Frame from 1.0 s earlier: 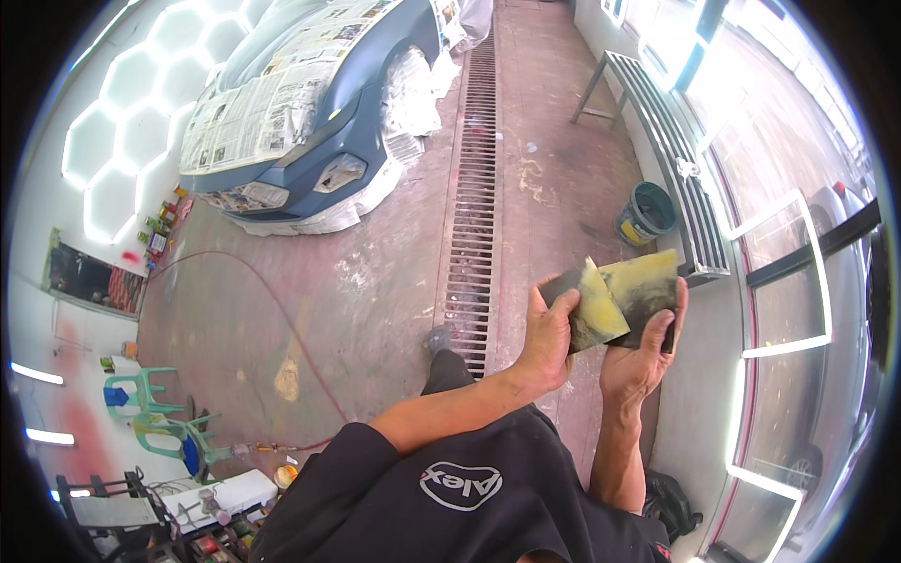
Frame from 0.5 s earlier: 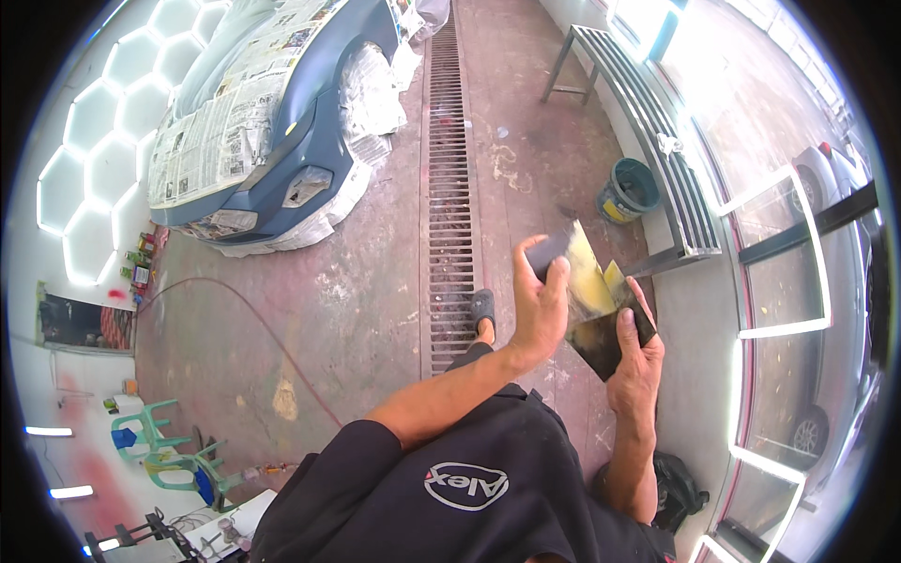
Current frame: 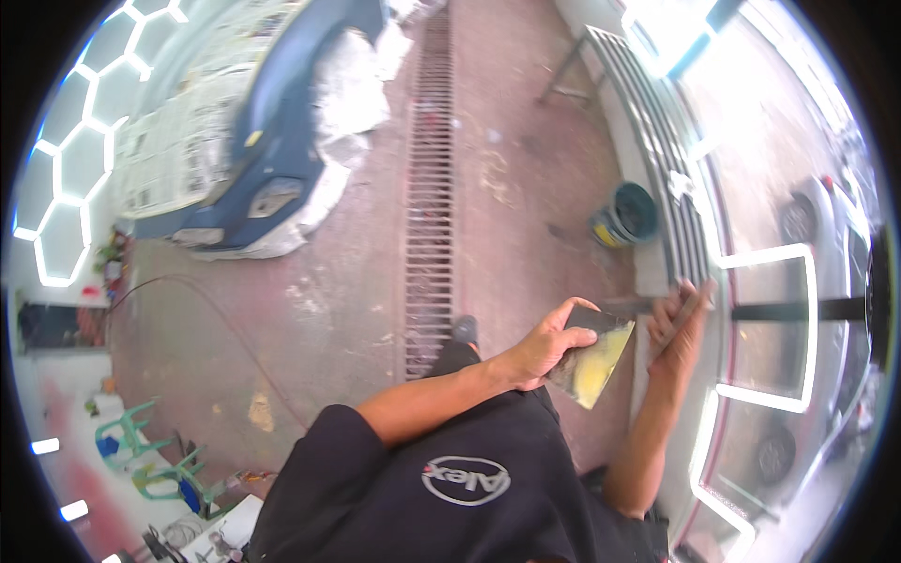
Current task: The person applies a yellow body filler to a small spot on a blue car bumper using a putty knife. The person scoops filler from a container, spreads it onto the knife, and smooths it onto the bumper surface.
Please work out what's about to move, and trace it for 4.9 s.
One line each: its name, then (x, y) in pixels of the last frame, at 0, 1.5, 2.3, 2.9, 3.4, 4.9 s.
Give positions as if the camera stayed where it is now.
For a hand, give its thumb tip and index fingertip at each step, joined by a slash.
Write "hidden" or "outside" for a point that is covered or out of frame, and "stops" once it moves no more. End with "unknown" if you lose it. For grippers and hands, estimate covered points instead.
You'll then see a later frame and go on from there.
metal putty scraper loaded with yellow filler: (593, 355) (568, 126) (534, 18) outside (589, 28) (504, 39)
dark metal scraper with yellow-smeared edge: (681, 315) (607, 133) (562, 34) (588, 10) outside (558, 38)
left hand: (590, 330)/(594, 308) (558, 115)/(553, 115) (526, 16)/(517, 9) outside (580, 19)/(573, 20) (492, 24)/(493, 36)
right hand: (702, 287)/(676, 283) (625, 136)/(621, 142) (567, 33)/(557, 32) (581, 9)/(571, 3) outside (562, 39)/(560, 37)

